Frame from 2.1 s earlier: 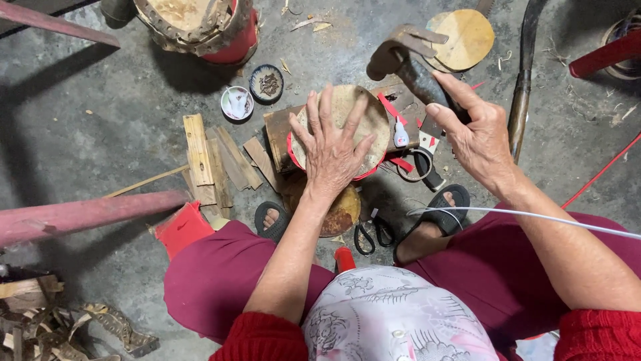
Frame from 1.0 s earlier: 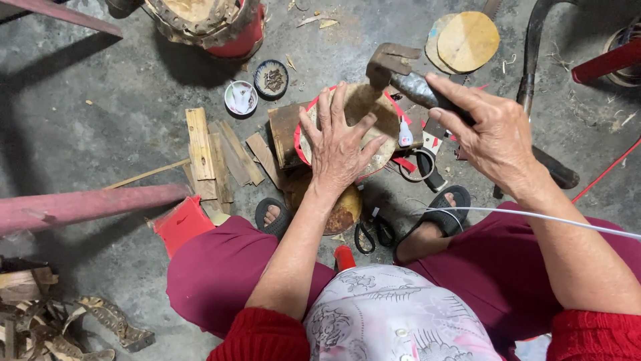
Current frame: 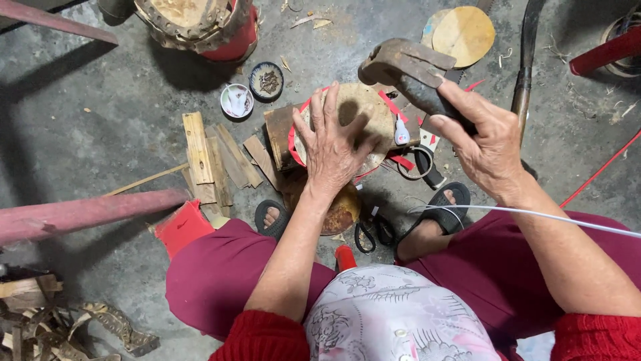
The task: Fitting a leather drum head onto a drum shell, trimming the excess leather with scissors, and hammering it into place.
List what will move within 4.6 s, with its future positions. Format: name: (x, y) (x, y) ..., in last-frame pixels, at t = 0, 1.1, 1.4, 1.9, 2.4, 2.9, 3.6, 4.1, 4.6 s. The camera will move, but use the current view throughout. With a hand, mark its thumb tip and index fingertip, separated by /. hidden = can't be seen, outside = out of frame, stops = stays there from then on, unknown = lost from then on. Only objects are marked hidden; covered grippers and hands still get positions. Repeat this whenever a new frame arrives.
claw hammer: (429, 92) (413, 96) (428, 79) (428, 80) (413, 96) (445, 67) (435, 142) (432, 135) (432, 135)
left hand: (378, 136)/(366, 117) (382, 148)/(365, 107) (382, 150)/(363, 107) (382, 152)/(364, 110) (380, 148)/(363, 110) (380, 149)/(361, 108) (375, 147)/(338, 104) (326, 135)/(292, 116) (311, 135)/(276, 117)
right hand: (435, 119)/(437, 84) (423, 118)/(423, 84) (438, 110)/(440, 67) (440, 113)/(439, 69) (423, 117)/(424, 85) (449, 85)/(450, 58) (425, 83)/(420, 79) (365, 101)/(368, 87) (368, 92)/(372, 80)

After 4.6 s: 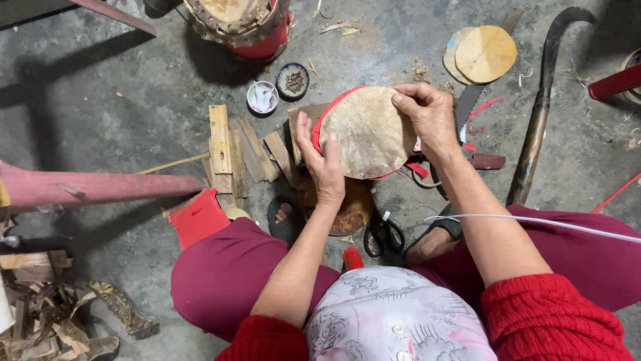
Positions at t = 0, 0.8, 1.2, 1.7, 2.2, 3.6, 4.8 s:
round pale leather drum head: (368, 132) (540, 57) (490, 72) (424, 105) (355, 125) (362, 132) (361, 133)
left hand: (333, 134)/(300, 113) (323, 141)/(309, 121) (321, 138)/(312, 117) (334, 127)/(315, 105) (327, 116)/(306, 92) (336, 126)/(316, 106) (336, 133)/(296, 117)
right hand: (392, 98)/(396, 87) (538, 54)/(527, 50) (519, 70)/(503, 65) (470, 87)/(463, 84) (404, 110)/(408, 109) (403, 119)/(411, 113) (395, 122)/(401, 106)

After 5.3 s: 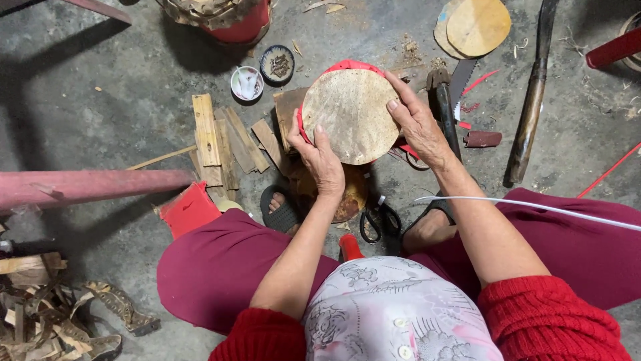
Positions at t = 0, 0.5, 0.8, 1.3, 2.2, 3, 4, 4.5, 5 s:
left hand: (319, 126)/(299, 113) (318, 128)/(302, 115) (314, 112)/(298, 96) (308, 110)/(300, 94) (335, 129)/(293, 110) (325, 124)/(291, 107) (329, 109)/(299, 93) stops
right hand: (389, 105)/(384, 75) (378, 109)/(385, 75) (386, 110)/(393, 84) (364, 89)/(377, 52) (373, 87)/(377, 62) (378, 74)/(365, 61) (378, 81)/(373, 59) (381, 83)/(373, 66) (381, 83)/(381, 62)

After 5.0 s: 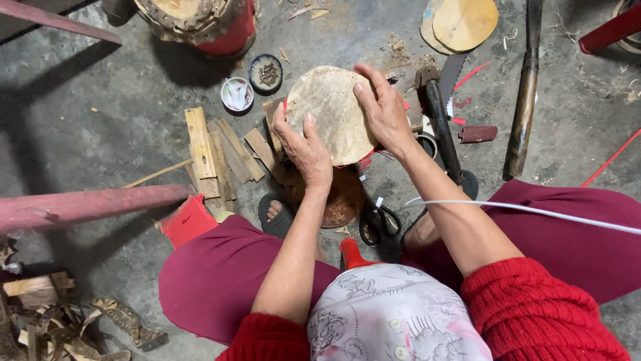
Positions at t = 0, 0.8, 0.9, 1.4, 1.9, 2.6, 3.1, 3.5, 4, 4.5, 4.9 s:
left hand: (309, 118)/(283, 104) (280, 124)/(267, 114) (258, 129)/(255, 123) (268, 93)/(267, 89) (272, 79)/(274, 81) (265, 72)/(264, 71) (271, 36)/(266, 18) (270, 52)/(268, 46) (279, 114)/(281, 112) (296, 107)/(294, 105) (296, 105)/(295, 104)
right hand: (358, 88)/(358, 66) (322, 129)/(322, 84) (322, 130)/(322, 87) (318, 125)/(318, 86) (324, 127)/(325, 87) (326, 126)/(329, 84) (329, 125)/(327, 79) (324, 124)/(323, 82) (323, 129)/(319, 88) (325, 128)/(319, 88) (318, 118)/(322, 81)

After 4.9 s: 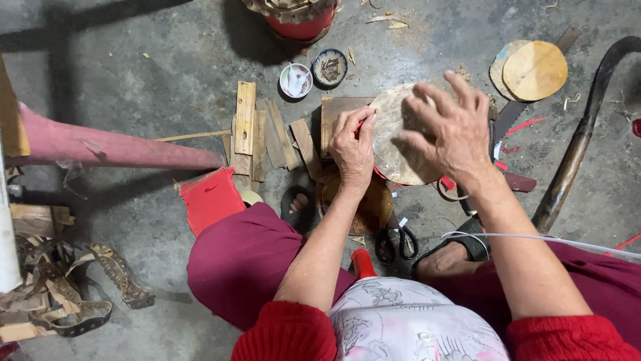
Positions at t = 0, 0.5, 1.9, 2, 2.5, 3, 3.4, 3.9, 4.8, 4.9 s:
claw hammer: (492, 125) (492, 125) (492, 125) (492, 125) (492, 125) (483, 154) (487, 151) outside (431, 125) (432, 118)
right hand: (393, 135)/(407, 99) (381, 110)/(385, 105) (371, 110)/(375, 114) (372, 112)/(376, 116) (480, 71)/(488, 41) (480, 173)/(491, 169) (478, 161)/(492, 160) (613, 75)/(617, 57) (441, 154)/(433, 118) (445, 150)/(438, 109)

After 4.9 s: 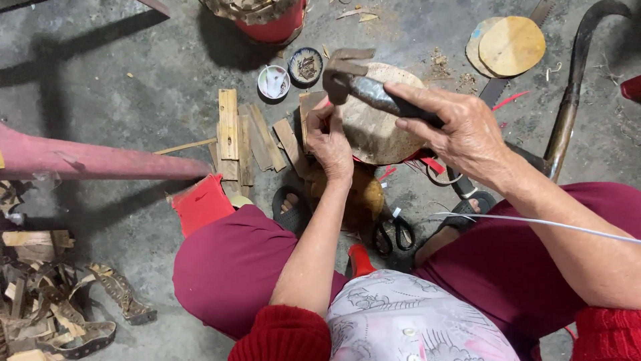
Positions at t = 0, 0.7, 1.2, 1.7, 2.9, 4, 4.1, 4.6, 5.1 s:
claw hammer: (386, 98) (385, 106) (384, 103) (384, 107) (391, 98) (388, 98) (388, 99) (451, 70) (444, 79)
round pale leather drum head: (379, 118) (379, 118) (379, 118) (379, 118) (379, 118) (379, 118) (379, 118) (383, 108) (383, 106)
right hand: (403, 127)/(389, 89) (403, 132)/(386, 98) (405, 129)/(389, 91) (404, 129)/(386, 95) (400, 120)/(391, 83) (399, 119)/(389, 86) (398, 119)/(388, 87) (425, 95)/(447, 79) (428, 99)/(439, 86)

